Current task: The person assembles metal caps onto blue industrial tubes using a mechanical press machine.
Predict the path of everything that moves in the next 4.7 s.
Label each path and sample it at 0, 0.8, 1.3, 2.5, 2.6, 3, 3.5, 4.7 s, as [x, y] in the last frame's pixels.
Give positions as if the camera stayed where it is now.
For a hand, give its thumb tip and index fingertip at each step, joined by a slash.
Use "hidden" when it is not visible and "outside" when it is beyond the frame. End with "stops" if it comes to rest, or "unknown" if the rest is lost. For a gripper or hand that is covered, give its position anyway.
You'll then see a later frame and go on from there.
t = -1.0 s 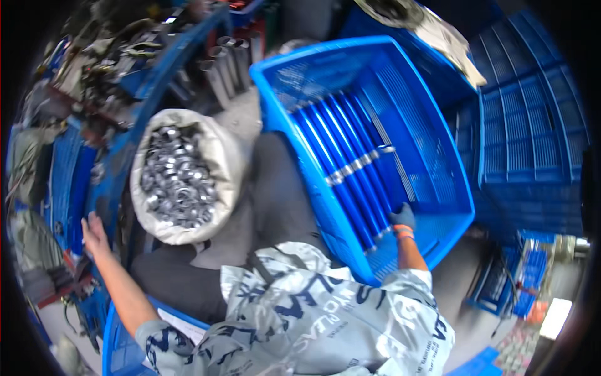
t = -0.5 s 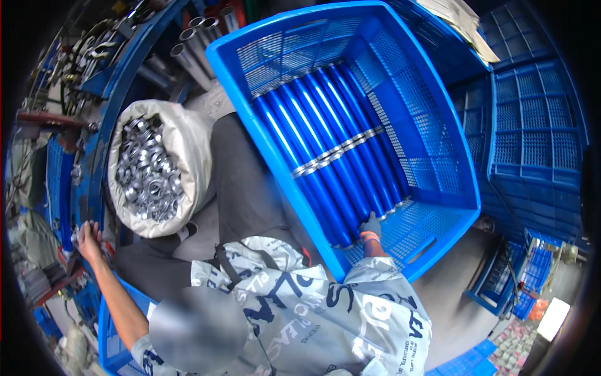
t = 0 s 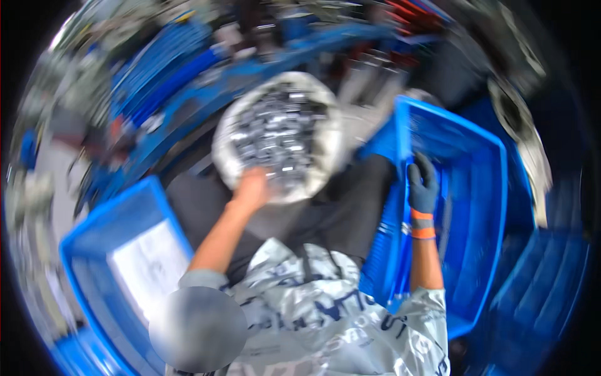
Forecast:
white sack of metal rings: [279, 137] [297, 146] [295, 147] [289, 143] [303, 137] [299, 138] [291, 138] [289, 143]
blue tube with metal end caps: [174, 86] [174, 86] [174, 86] [174, 86] [174, 86] [174, 86] [174, 86] [195, 65]
left hand: [279, 187]/[271, 172] [227, 133]/[227, 132] [221, 134]/[217, 137] [245, 166]/[232, 169] [259, 167]/[260, 169] [237, 173]/[249, 161] [255, 180]/[258, 178] [204, 79]/[195, 61]
right hand: [412, 172]/[418, 160] [363, 107]/[361, 104] [360, 112]/[370, 101] [337, 113]/[352, 108] [355, 144]/[363, 142] [360, 152]/[351, 143] [343, 172]/[337, 166] [358, 107]/[365, 103]

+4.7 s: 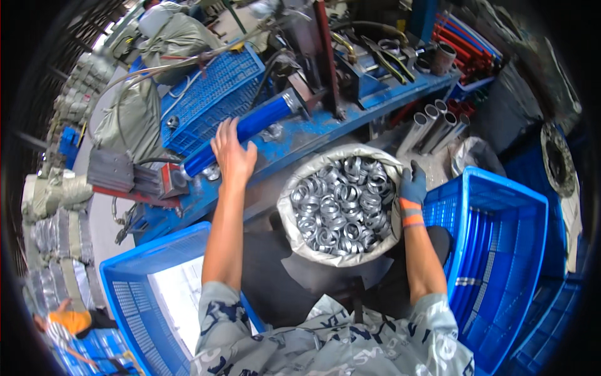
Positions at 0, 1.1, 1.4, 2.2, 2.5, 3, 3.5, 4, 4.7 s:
blue tube with metal end caps: [241, 132] [279, 276] [277, 275] [289, 291] [312, 280] [281, 311] [342, 270] [313, 302] [522, 224]
left hand: [251, 145]/[239, 125] [252, 287]/[240, 259] [250, 284]/[239, 256] [216, 312]/[229, 260] [239, 286]/[252, 273] [229, 345]/[231, 255] [346, 351]/[342, 322] [291, 311]/[246, 252] [312, 201]/[310, 183]
right hand: [407, 168]/[413, 162] [318, 293]/[320, 269] [319, 292]/[324, 267] [338, 310]/[329, 285] [361, 283]/[365, 254] [334, 333]/[321, 311] [348, 304]/[327, 270] [331, 321]/[319, 288] [501, 288]/[522, 265]

